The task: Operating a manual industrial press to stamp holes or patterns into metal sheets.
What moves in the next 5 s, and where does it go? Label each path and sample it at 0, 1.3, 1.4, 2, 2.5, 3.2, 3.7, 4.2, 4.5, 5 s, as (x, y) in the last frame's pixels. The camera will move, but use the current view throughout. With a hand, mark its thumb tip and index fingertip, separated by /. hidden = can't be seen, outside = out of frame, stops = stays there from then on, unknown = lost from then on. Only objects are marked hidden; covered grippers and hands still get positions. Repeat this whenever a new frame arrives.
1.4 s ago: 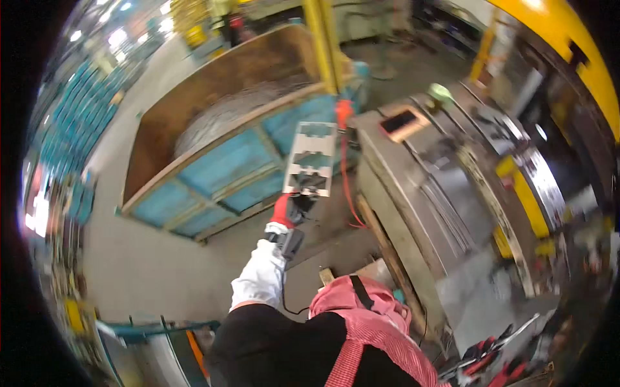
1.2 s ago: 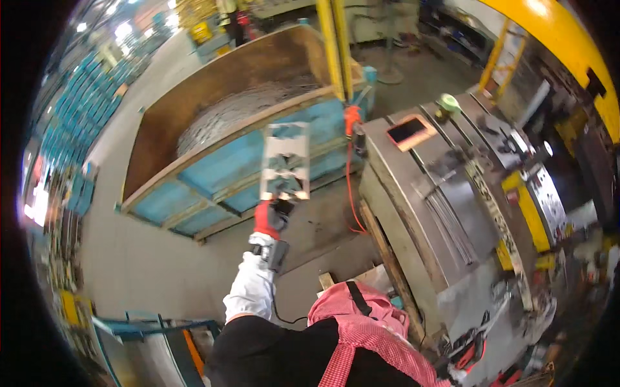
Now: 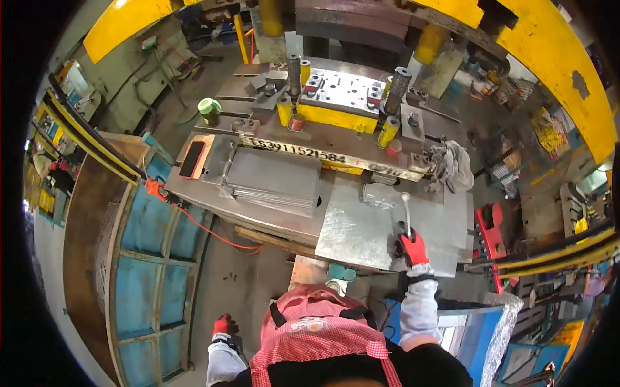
orange air blow gun: (155, 188) (160, 183) (159, 183) (209, 226) (315, 236) (282, 177) (289, 148) (288, 115) (308, 121) (313, 118)
red-handled metal pickup tongs: (407, 220) (415, 235) stops
left hand: (228, 314)/(230, 315) (162, 186)/(158, 182) (160, 185)/(156, 181) (214, 238)/(211, 225) (309, 249)/(308, 220) (284, 201)/(272, 189) (287, 171)/(277, 165) (289, 136)/(279, 131) (305, 142)/(294, 134) (307, 137)/(321, 106)
right hand: (401, 238)/(404, 227) (374, 247)/(391, 231) (375, 247)/(391, 231) (215, 234)/(217, 207) (343, 221)/(331, 215) (372, 237)/(374, 227) stops

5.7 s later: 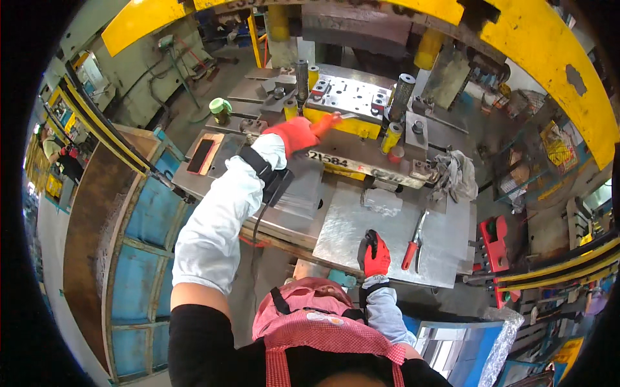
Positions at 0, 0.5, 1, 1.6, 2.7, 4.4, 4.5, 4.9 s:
orange air blow gun: (325, 123) (320, 86) (319, 89) (341, 79) (321, 81) (146, 155) (156, 167) (163, 178)
left hand: (316, 134)/(307, 131) (323, 106)/(321, 106) (334, 103)/(331, 98) (334, 101)/(331, 92) (329, 117)/(327, 99) (165, 173)/(165, 168) (169, 188)/(169, 183) (226, 251)/(225, 246)
right hand: (372, 245)/(375, 234) (373, 242)/(374, 233) (369, 244)/(375, 232) (370, 242)/(373, 234) (370, 244)/(373, 234) (386, 248)/(393, 238) (381, 246)/(389, 234) (373, 245)/(385, 235)

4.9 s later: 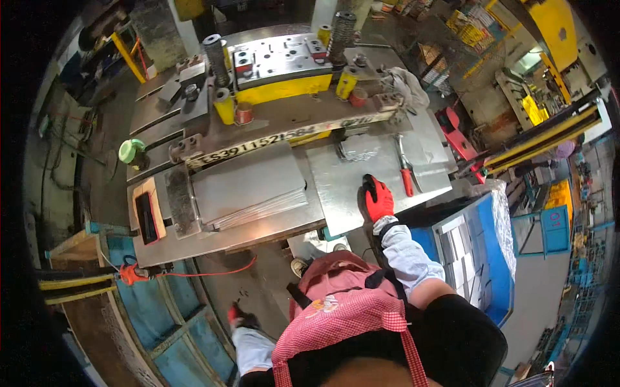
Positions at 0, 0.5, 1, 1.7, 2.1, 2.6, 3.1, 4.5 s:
red-handled metal pickup tongs: (405, 166) (396, 159) (410, 172) (330, 162) (307, 152) (355, 197) (359, 157) (411, 166)
rectangular metal sheet: (247, 181) (247, 181) (247, 181) (247, 181) (239, 182) (249, 196) (279, 92) (284, 79)
left hand: (230, 286)/(226, 282) (240, 301)/(241, 300) (278, 303)/(277, 303) (261, 296)/(256, 295) (281, 253)/(274, 241) (288, 224)/(273, 204) (262, 108)/(269, 103) (275, 108)/(279, 103)
right hand: (367, 191)/(372, 177) (398, 180)/(415, 165) (411, 184)/(408, 179) (346, 189)/(332, 167) (325, 178)/(315, 157) (377, 220)/(361, 203) (376, 187)/(360, 166) (402, 177)/(404, 170)

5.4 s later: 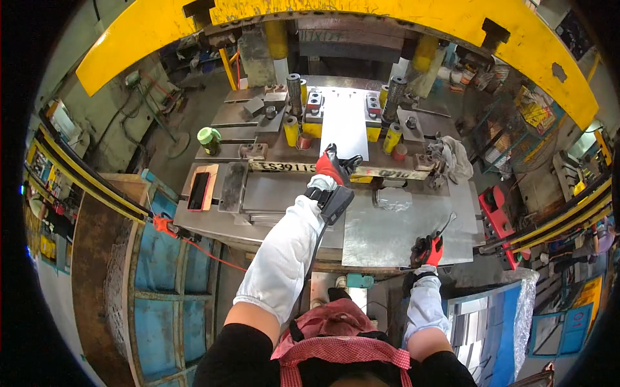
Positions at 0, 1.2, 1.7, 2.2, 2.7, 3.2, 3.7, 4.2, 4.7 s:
red-handled metal pickup tongs: (441, 232) (440, 233) (441, 232) (440, 231) (371, 116) (424, 200) (422, 223) (423, 230) (436, 236)
rectangular metal sheet: (344, 126) (343, 132) (347, 120) (345, 126) (344, 124) (341, 131) (341, 130) (322, 114) (345, 114)
small stamped metal plate: hidden hidden hidden hidden (352, 94) (402, 167) (394, 198) stops
left hand: (330, 142)/(339, 141) (334, 144)/(341, 140) (334, 144)/(342, 142) (331, 141)/(341, 139) (332, 145)/(339, 149) (326, 152)/(332, 151) (327, 154)/(331, 152) (315, 132)/(321, 136) (331, 132)/(336, 133)
right hand: (430, 237)/(432, 238) (430, 238)/(432, 236) (431, 237)/(433, 236) (430, 237)/(434, 234) (374, 132)/(373, 127) (426, 223)/(424, 202) (416, 239)/(415, 228) (418, 246)/(420, 236) (424, 249)/(425, 249)

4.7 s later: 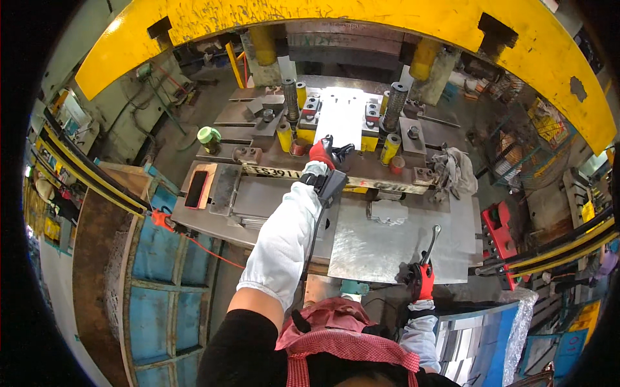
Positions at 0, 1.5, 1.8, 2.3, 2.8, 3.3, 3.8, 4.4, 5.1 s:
red-handled metal pickup tongs: (428, 253) (429, 254) (429, 251) (429, 251) (429, 251) (432, 252) (435, 249) (361, 117) (406, 232)
small stamped metal plate: hidden hidden hidden hidden hidden hidden hidden (345, 96) (391, 208)
left hand: (326, 136)/(331, 138) (262, 257)/(259, 238) (264, 257)/(259, 239) (262, 254)/(259, 238) (263, 253)/(259, 235) (261, 253)/(258, 240) (262, 253)/(259, 241) (273, 257)/(261, 239) (327, 155)/(341, 154)
right hand: (415, 265)/(416, 265) (422, 255)/(421, 255) (424, 254)/(420, 258) (422, 254)/(419, 258) (420, 255)/(420, 256) (423, 255)/(421, 257) (419, 256)/(426, 247) (358, 129)/(357, 134) (403, 247)/(402, 238)

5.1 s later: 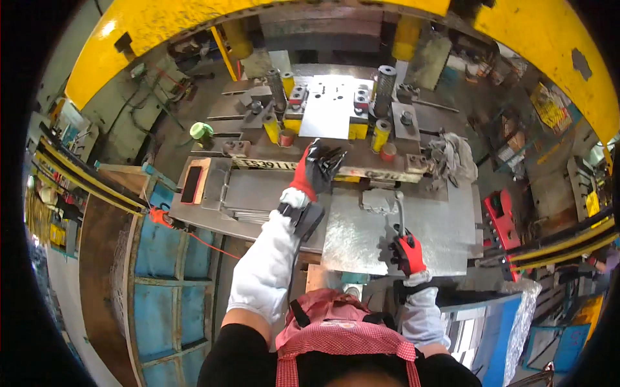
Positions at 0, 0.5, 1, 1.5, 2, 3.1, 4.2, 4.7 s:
red-handled metal pickup tongs: (402, 223) (426, 233) (422, 231) (423, 232) (419, 229) (354, 171) (427, 237) (430, 243)
rectangular metal sheet: (327, 109) (340, 111) (328, 108) (331, 103) (317, 99) (322, 164) (323, 121) (326, 119)
left hand: (316, 146)/(331, 144) (333, 132)/(343, 134) (331, 135)/(332, 134) (326, 126)/(340, 132) (326, 132)/(323, 128) (256, 169)/(280, 164) (312, 151)/(325, 147) (312, 148)/(327, 146)
right hand: (399, 239)/(398, 229) (417, 241)/(415, 244) (416, 238)/(412, 243) (416, 242)/(416, 235) (414, 241)/(415, 234) (364, 197)/(361, 174) (415, 245)/(423, 238) (422, 244)/(422, 245)

